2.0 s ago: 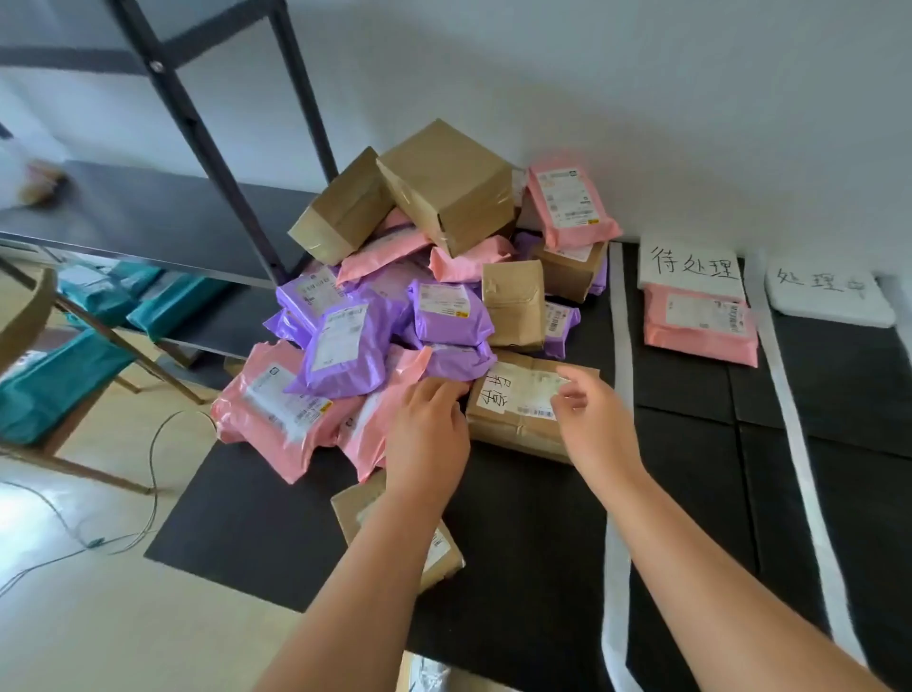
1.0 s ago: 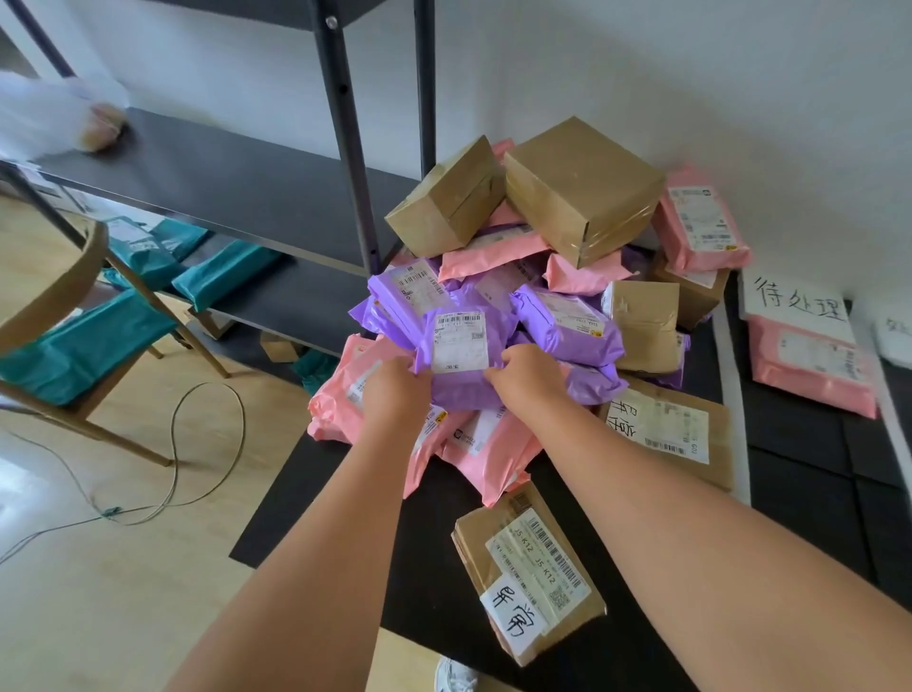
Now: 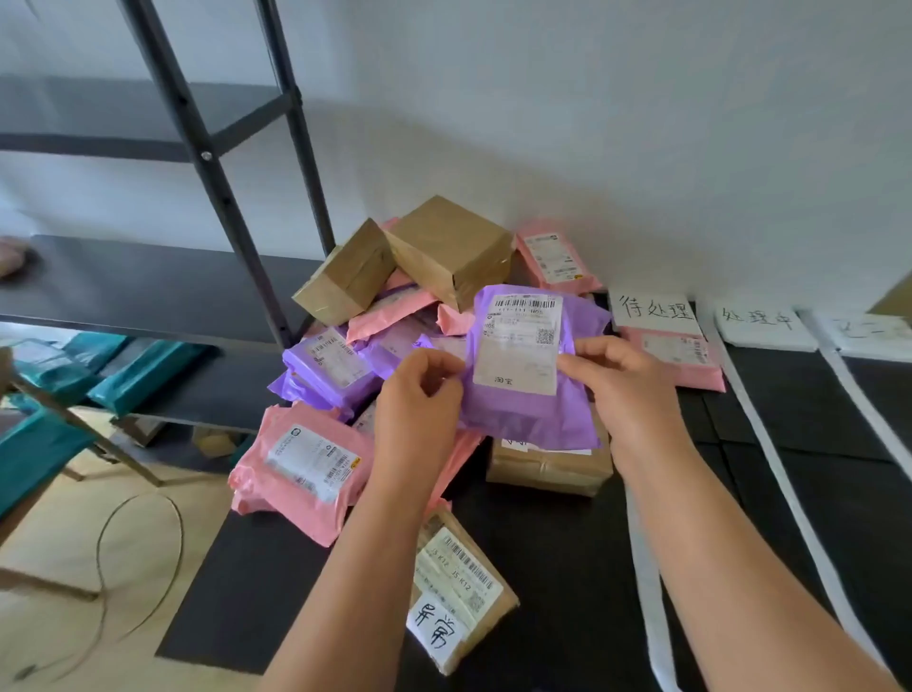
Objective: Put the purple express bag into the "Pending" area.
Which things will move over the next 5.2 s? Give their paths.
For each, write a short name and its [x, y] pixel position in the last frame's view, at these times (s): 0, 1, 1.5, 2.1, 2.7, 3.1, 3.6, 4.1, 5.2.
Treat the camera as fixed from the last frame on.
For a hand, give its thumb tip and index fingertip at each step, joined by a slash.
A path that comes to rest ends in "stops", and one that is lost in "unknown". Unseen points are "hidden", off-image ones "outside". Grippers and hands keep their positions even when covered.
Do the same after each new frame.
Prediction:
purple express bag: [527, 365] [657, 326] [642, 330] [630, 326] [608, 320] [627, 358] [675, 422] [699, 447] [669, 416]
left hand: [448, 383]/[466, 366] [655, 303]/[633, 327] [625, 290]/[618, 318] [561, 300]/[593, 306] [566, 328]/[576, 322] [584, 342]/[608, 336] [643, 378]/[613, 334] [694, 433]/[663, 426] [680, 410]/[659, 388]
right hand: [558, 360]/[561, 352] [777, 303]/[773, 308] [757, 309]/[759, 314] [727, 328]/[733, 330] [682, 349]/[692, 339] [719, 315]/[734, 279] [820, 412]/[818, 404] [829, 433]/[825, 438] [774, 407]/[776, 388]

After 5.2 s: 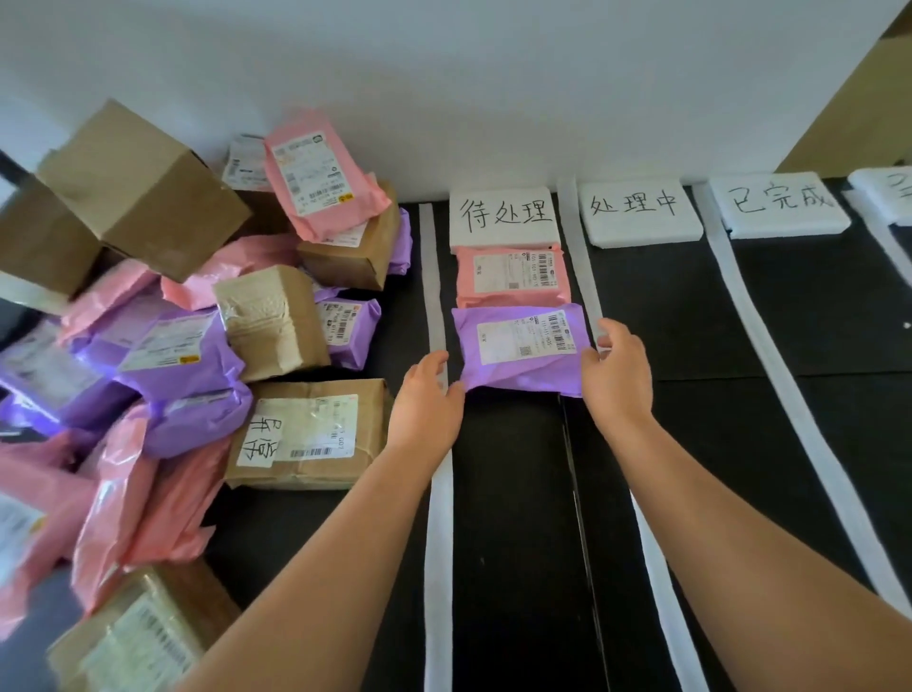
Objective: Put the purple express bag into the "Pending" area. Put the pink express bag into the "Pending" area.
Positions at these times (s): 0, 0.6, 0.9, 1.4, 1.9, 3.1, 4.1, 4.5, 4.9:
purple express bag: [522, 348] [564, 333] stops
pink express bag: [28, 528] [28, 528] [28, 528] [51, 515] [47, 522] outside outside outside outside
left hand: [459, 378]/[443, 347] [171, 468]/[187, 449] outside outside outside outside outside outside outside
right hand: [590, 348]/[599, 318] [336, 412]/[332, 388] [99, 504]/[83, 491] outside/[27, 494] outside outside outside outside outside

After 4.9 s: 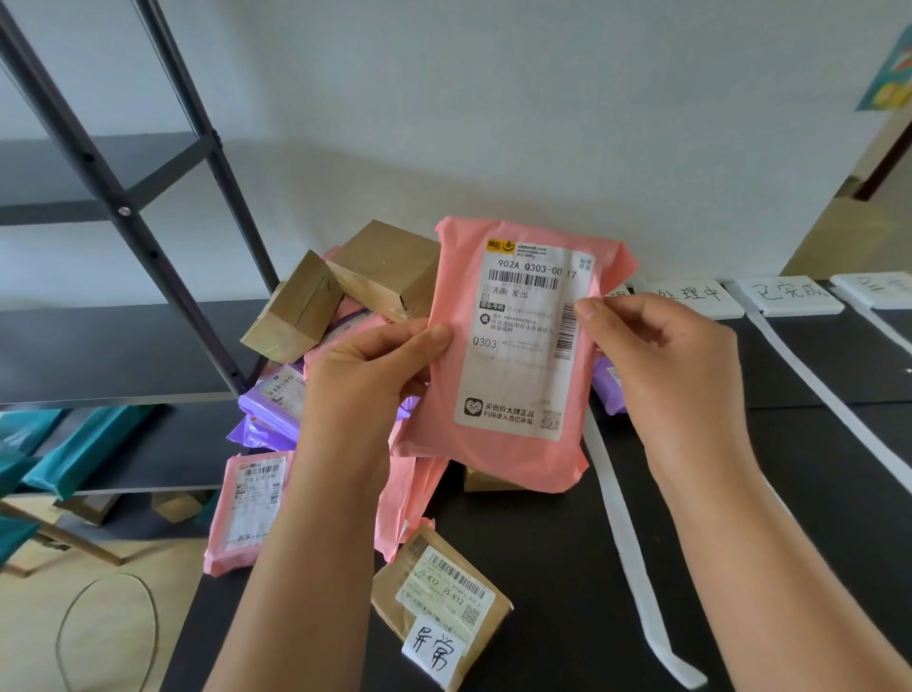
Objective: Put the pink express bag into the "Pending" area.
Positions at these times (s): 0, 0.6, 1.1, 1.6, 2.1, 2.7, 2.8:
pink express bag: [516, 350] [575, 375] [702, 460] [693, 451] [682, 451] [685, 443] [686, 443]
left hand: [452, 331]/[449, 328] [474, 378]/[461, 377] [638, 483]/[621, 484] [654, 449]/[638, 438] [655, 464]/[641, 459] [647, 467]/[631, 446] [639, 461]/[624, 439]
right hand: [582, 301]/[578, 310] [636, 359]/[625, 368] [750, 461]/[756, 454] [720, 478]/[719, 474] [731, 469]/[733, 460] [730, 445]/[732, 430] [721, 436]/[718, 425]

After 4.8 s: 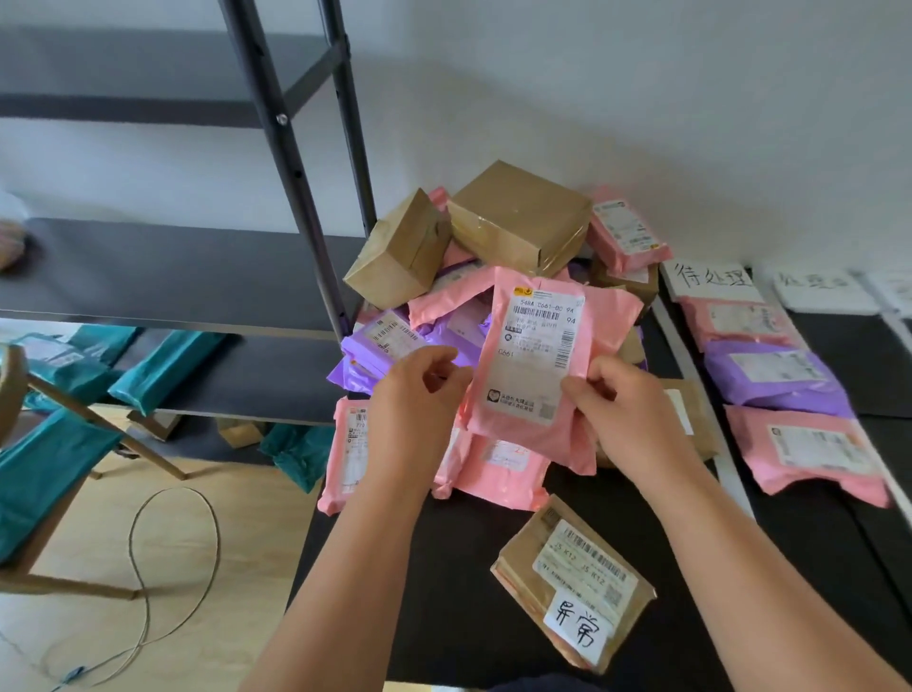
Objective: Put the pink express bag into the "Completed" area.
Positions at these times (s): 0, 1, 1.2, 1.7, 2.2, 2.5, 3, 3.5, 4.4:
pink express bag: [539, 364] [586, 340] [595, 346] [578, 383] [561, 367] [550, 345] [605, 302] [627, 299] outside
left hand: [459, 363]/[453, 346] [525, 344]/[520, 342] [537, 342]/[530, 345] [517, 305]/[519, 316] [487, 279]/[501, 291] [464, 270]/[482, 274] [522, 308]/[515, 320] [535, 328]/[541, 339] outside
right hand: [565, 376]/[576, 399] [656, 293]/[667, 330] [678, 307]/[672, 335] [667, 332]/[646, 347] [682, 320]/[656, 334] [640, 373]/[637, 376] [687, 319]/[690, 335] [709, 325]/[708, 333] outside

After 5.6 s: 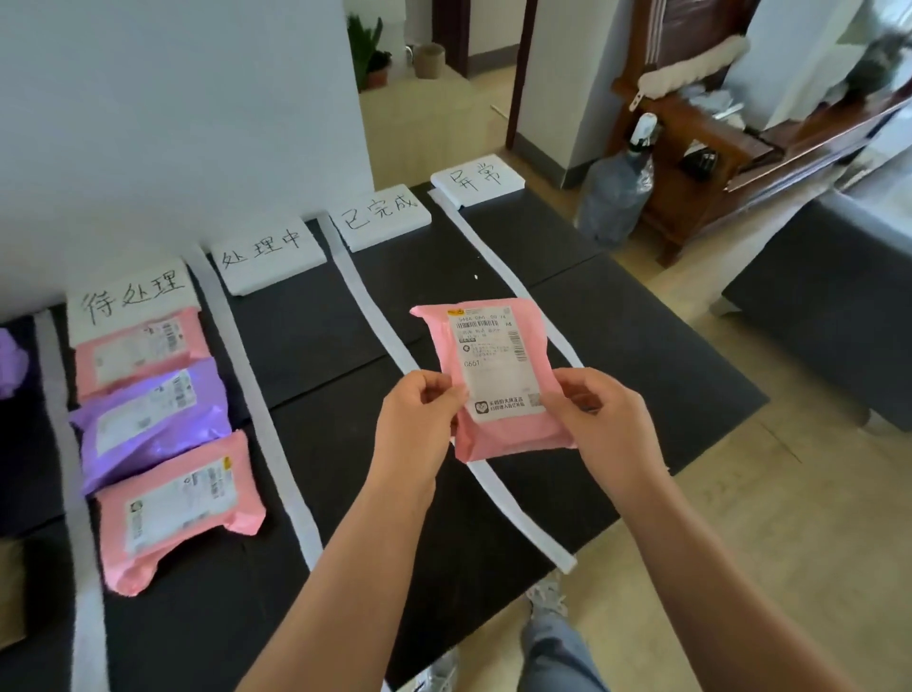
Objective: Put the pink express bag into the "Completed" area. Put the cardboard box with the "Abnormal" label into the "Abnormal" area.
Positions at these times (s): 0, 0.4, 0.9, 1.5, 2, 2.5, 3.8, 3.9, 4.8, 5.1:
pink express bag: [496, 374] [508, 295] [465, 276] [427, 272] [415, 245] [406, 251] stops
left hand: [458, 382]/[457, 382] [483, 307]/[483, 308] [436, 285]/[441, 284] [402, 277]/[397, 277] [394, 265]/[383, 256] [424, 269]/[400, 248] outside outside outside outside
right hand: [546, 390]/[540, 372] [548, 292]/[541, 283] [499, 271]/[493, 265] [449, 265]/[452, 247] [449, 250]/[446, 236] [463, 248]/[460, 231] outside outside outside outside

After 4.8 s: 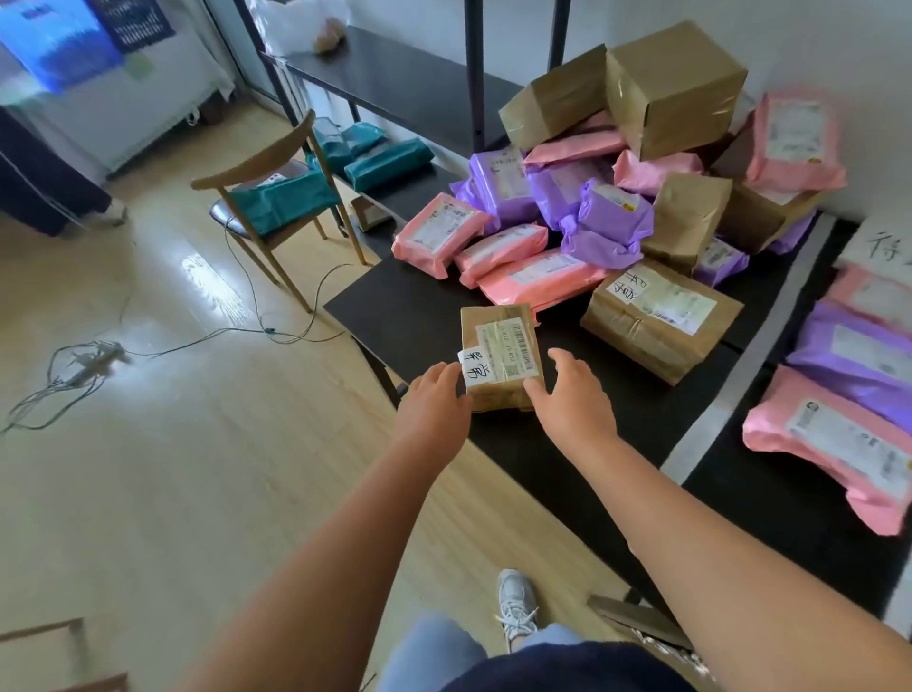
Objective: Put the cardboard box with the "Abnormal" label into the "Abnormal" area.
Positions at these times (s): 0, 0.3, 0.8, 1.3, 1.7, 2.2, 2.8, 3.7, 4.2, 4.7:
cardboard box with "Abnormal" label: [499, 357] [499, 356] [514, 372] [540, 384] [615, 309] [671, 186] [691, 196] [702, 177] [679, 217] [695, 340]
left hand: [465, 390]/[457, 359] [476, 345]/[475, 317] [481, 338]/[484, 317] [511, 359]/[497, 346] [561, 278]/[547, 258] [575, 157]/[581, 130] [596, 159]/[591, 151] [585, 163]/[596, 110] [594, 162]/[603, 151] [659, 226]/[647, 251]
right hand: [530, 376]/[553, 348] [522, 365]/[553, 340] [510, 392]/[573, 375] [549, 405]/[557, 412] [627, 336]/[645, 332] [671, 247]/[735, 211] [630, 223]/[760, 212] [705, 259]/[765, 207] [708, 251]/[735, 235] [775, 347]/[758, 353]

